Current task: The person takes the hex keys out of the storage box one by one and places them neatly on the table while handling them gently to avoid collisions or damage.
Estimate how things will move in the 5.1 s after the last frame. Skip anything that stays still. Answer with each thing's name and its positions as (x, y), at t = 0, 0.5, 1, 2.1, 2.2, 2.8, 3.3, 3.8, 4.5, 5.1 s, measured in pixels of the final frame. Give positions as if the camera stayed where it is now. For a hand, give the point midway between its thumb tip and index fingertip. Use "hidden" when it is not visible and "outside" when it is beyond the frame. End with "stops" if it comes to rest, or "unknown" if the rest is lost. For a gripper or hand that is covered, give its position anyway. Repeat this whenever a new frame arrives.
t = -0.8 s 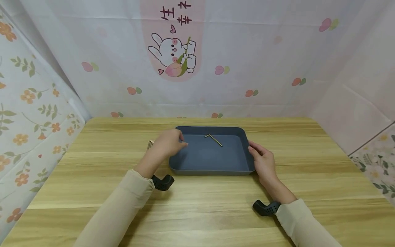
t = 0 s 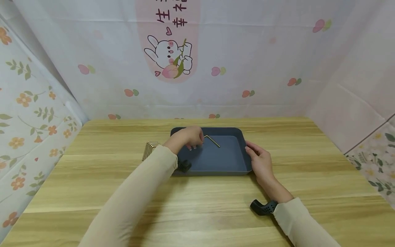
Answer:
brass-colored hex key: (212, 141) (211, 142) (209, 144) (208, 140) (207, 140) (198, 138) (186, 135) (171, 137) (151, 134) (143, 139)
left hand: (205, 144) (208, 143) (211, 141) (208, 140) (207, 139) (199, 137) (188, 137) (174, 137) (155, 133) (146, 137)

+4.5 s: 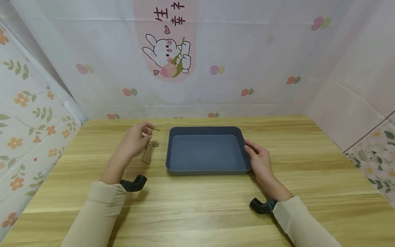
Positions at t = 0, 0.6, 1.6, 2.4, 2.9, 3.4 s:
brass-colored hex key: (150, 133) (142, 138) (144, 146) (146, 143) stops
blue-gray rectangular tray: (208, 151) (208, 151) (208, 151) (208, 151) (208, 151) (218, 149)
left hand: (154, 132) (145, 136) (147, 140) (151, 142) stops
right hand: (248, 143) (248, 143) (248, 143) (248, 143) (249, 142) (257, 140)

